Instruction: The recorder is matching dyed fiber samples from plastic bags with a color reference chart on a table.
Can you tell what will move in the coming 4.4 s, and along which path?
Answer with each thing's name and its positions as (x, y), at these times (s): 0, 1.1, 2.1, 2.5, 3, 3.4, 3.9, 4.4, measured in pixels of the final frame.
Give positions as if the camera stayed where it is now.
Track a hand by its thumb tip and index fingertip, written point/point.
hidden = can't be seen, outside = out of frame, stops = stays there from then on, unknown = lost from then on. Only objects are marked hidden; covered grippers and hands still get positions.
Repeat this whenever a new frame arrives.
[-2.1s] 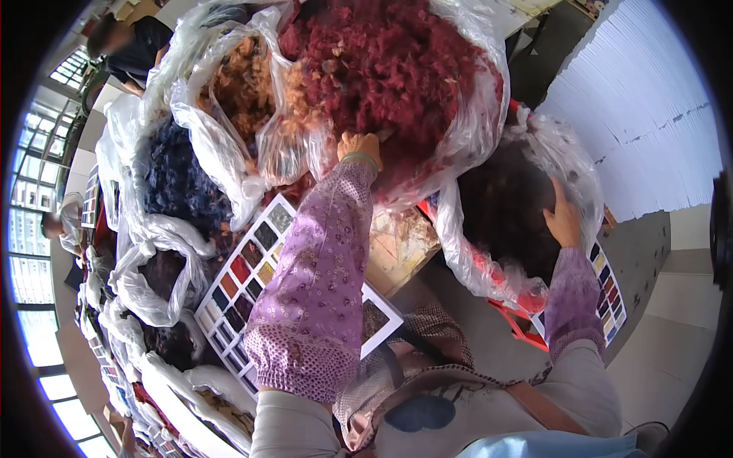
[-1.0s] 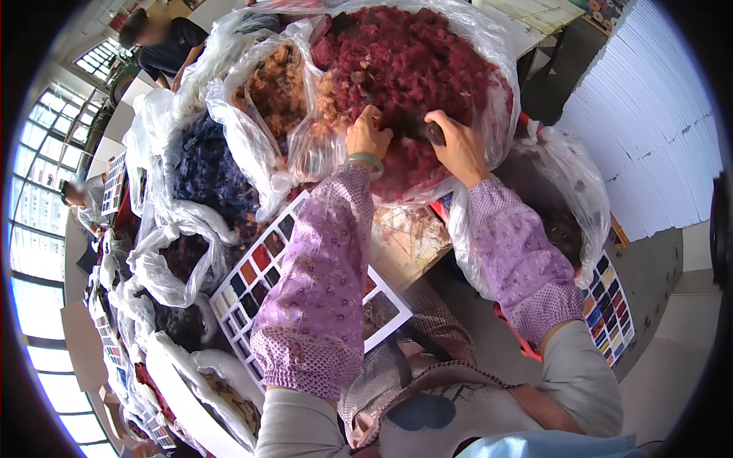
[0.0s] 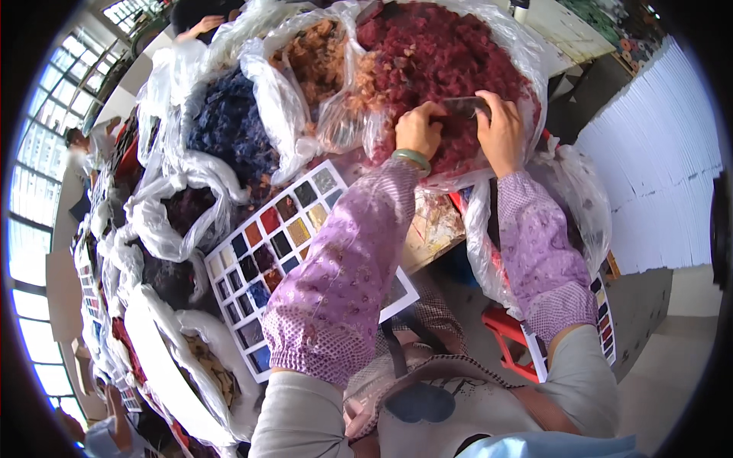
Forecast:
large dark brown swatch: (464, 105) (278, 350) (273, 355) (275, 354) (271, 354) (268, 355) stops
left hand: (436, 127)/(439, 115) (234, 331)/(229, 316) (265, 337)/(254, 325) (274, 346)/(261, 330) (240, 401)/(240, 397) (281, 440)/(267, 436) (282, 438)/(274, 437) (270, 443)/(266, 443)
right hand: (479, 111)/(480, 92) (288, 334)/(285, 324) (292, 350)/(273, 341) (283, 348)/(278, 341) (221, 356)/(222, 355) (223, 356)/(209, 350) (236, 235)/(236, 226) (239, 249)/(235, 237)

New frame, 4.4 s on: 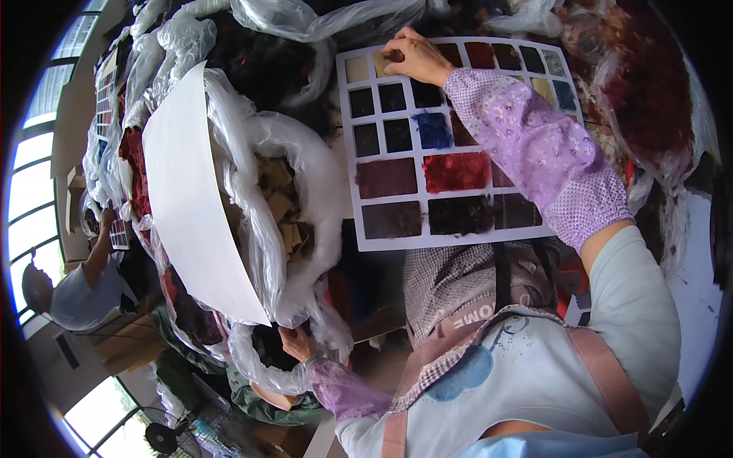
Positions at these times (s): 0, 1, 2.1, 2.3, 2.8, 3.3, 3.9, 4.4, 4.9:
small black swatch: (289, 331) (359, 53) (358, 64) (359, 65) (347, 67) (357, 57) stops
small dark purple swatch: hidden hidden (400, 65) (393, 85) (385, 96) (393, 88) stops
small dark gray swatch: hidden hidden hidden hidden hidden hidden (209, 24) (329, 82) (363, 109)
left hand: (295, 324)/(288, 322) (343, 59)/(355, 47) (364, 94)/(363, 58) (363, 96)/(368, 61) (355, 94)/(362, 71) (233, 51)/(232, 50) (212, 27)/(206, 19) (324, 88)/(328, 71) (363, 136)/(371, 123)
right hand: (386, 66)/(387, 50) outside (398, 58)/(384, 55) (390, 76)/(384, 66) (399, 106)/(397, 94) (440, 29)/(447, 34) outside outside (576, 10)/(573, 4)

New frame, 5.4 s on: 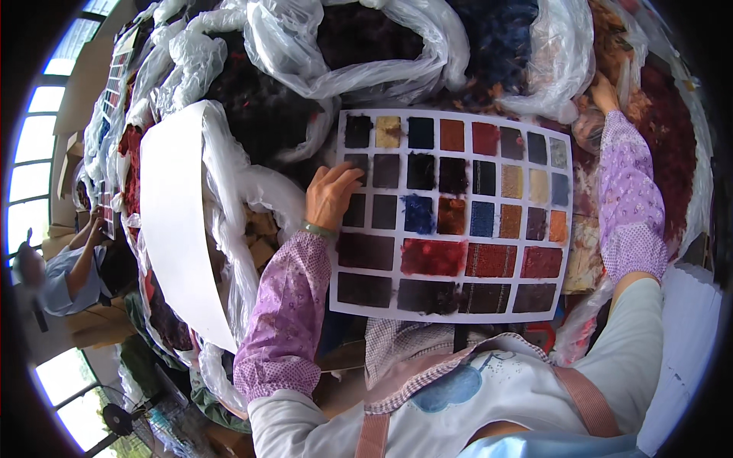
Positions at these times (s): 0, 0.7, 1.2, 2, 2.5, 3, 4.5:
small orange-brown swatch: hidden hidden hidden hidden hidden (588, 53) (384, 214)
left hand: (352, 184)/(358, 173) (505, 14)/(512, 14) outside (448, 23)/(454, 4) (467, 18)/(465, 16) (511, 77)/(501, 64) (356, 210)/(347, 198)
right hand: (587, 81)/(589, 67) (579, 89)/(580, 78) (614, 86)/(610, 64) (562, 72)/(553, 33) (545, 61)/(533, 48) (576, 53)/(570, 34) (381, 193)/(379, 181)

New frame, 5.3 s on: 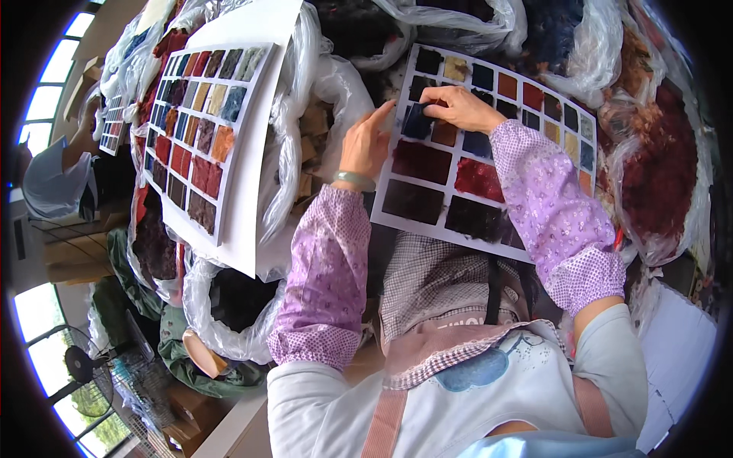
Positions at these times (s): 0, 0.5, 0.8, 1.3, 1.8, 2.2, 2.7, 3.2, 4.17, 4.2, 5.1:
small navy blue swatch: (417, 121) (418, 120) (416, 124) (428, 128) (445, 134) hidden hidden hidden hidden hidden hidden
color swatch chart: (199, 132) (199, 132) (199, 132) (195, 127) (302, 150) (498, 166) (524, 147) stops
left hand: (379, 126)/(388, 105) (347, 190)/(346, 173) (216, 237)/(184, 233) (180, 226)/(186, 217) (280, 268)/(292, 237) (324, 227)/(305, 200) (354, 188)/(322, 172) (627, 173)/(634, 177) (636, 171)/(632, 165) (637, 170)/(635, 165) (633, 172)/(637, 171)
right hand: (423, 112)/(426, 110) (425, 104)/(427, 103) (422, 117)/(424, 110) (404, 132)/(395, 117) (369, 166)/(373, 123) (579, 228)/(583, 206) (611, 263)/(617, 258) (578, 293)/(592, 282) (598, 291)/(605, 290) (603, 291)/(609, 291) (609, 287)/(622, 284)

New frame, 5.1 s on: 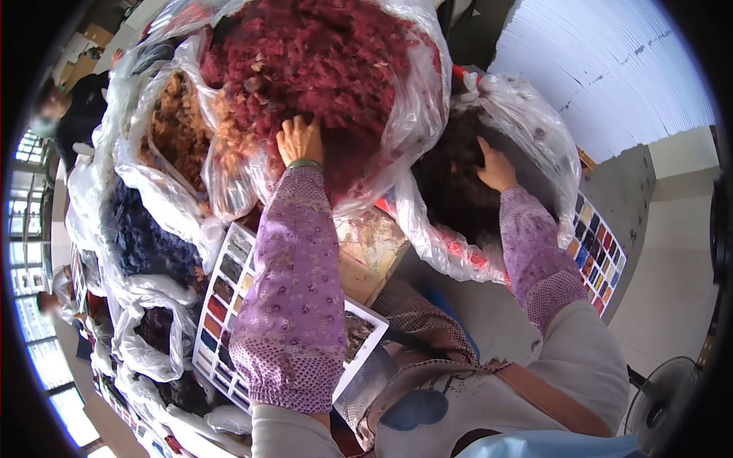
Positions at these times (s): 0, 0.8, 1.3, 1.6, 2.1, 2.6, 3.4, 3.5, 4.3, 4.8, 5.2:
large dark brown swatch: hidden (508, 145) (336, 129) (359, 97) (323, 167) (287, 249) (286, 421) (287, 419) hidden hidden (283, 426)
large burgundy swatch: hidden hidden hidden hidden hidden (218, 373) (260, 413) stops
left hand: (313, 131)/(314, 119) (318, 158)/(326, 117) (317, 158)/(318, 148) (320, 154)/(320, 145) (324, 103)/(313, 95) (225, 369)/(213, 369) (269, 410)/(260, 406) (270, 408)/(263, 402) outside outside outside
right hand: (476, 165)/(478, 139) (500, 134)/(510, 125) (361, 128)/(360, 113) (377, 106)/(380, 89) (362, 118)/(349, 111) (310, 222)/(291, 189) (296, 407)/(286, 403) (300, 406)/(291, 403) (265, 433)/(260, 434) (259, 425)/(250, 424) (196, 335)/(188, 329)

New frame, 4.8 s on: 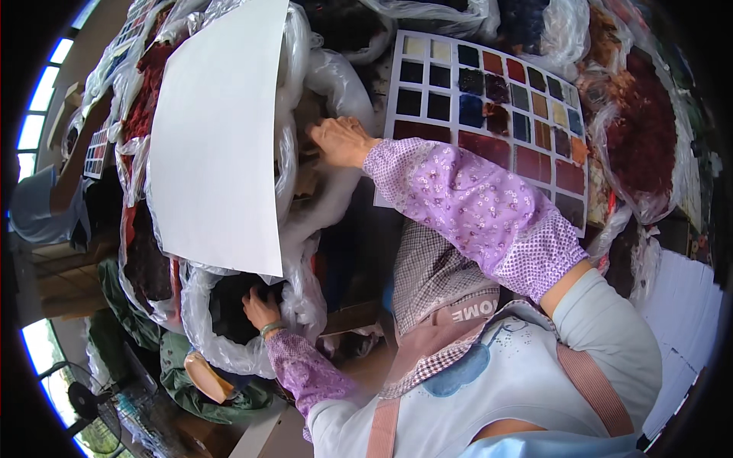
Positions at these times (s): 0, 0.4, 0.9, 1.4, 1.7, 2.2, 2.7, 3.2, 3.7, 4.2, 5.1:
small tan swatch: hidden (449, 48) (426, 62) (428, 59) (427, 62) hidden hidden hidden hidden (427, 70) (427, 70)
small black swatch: hidden (215, 328) (392, 47) (389, 46) (393, 51) (400, 45) (408, 49) (405, 56) stops
left hand: (270, 297)/(256, 287) (219, 335)/(204, 330) (390, 52)/(380, 32) (386, 44)/(379, 32) (385, 50)/(380, 37) (391, 45)/(385, 33) (402, 71)/(401, 54) (390, 59)/(395, 40) (408, 81)/(407, 54) (411, 62)/(395, 45) (316, 51)/(319, 41)
right hand: (326, 143)/(317, 130) (454, 42)/(451, 32) (431, 58)/(432, 50) (439, 57)/(437, 48) (438, 58)/(438, 51) (402, 46)/(403, 35) (408, 46)/(418, 38) (408, 52)/(415, 45) (415, 60)/(417, 47) (407, 57)/(414, 46) outside

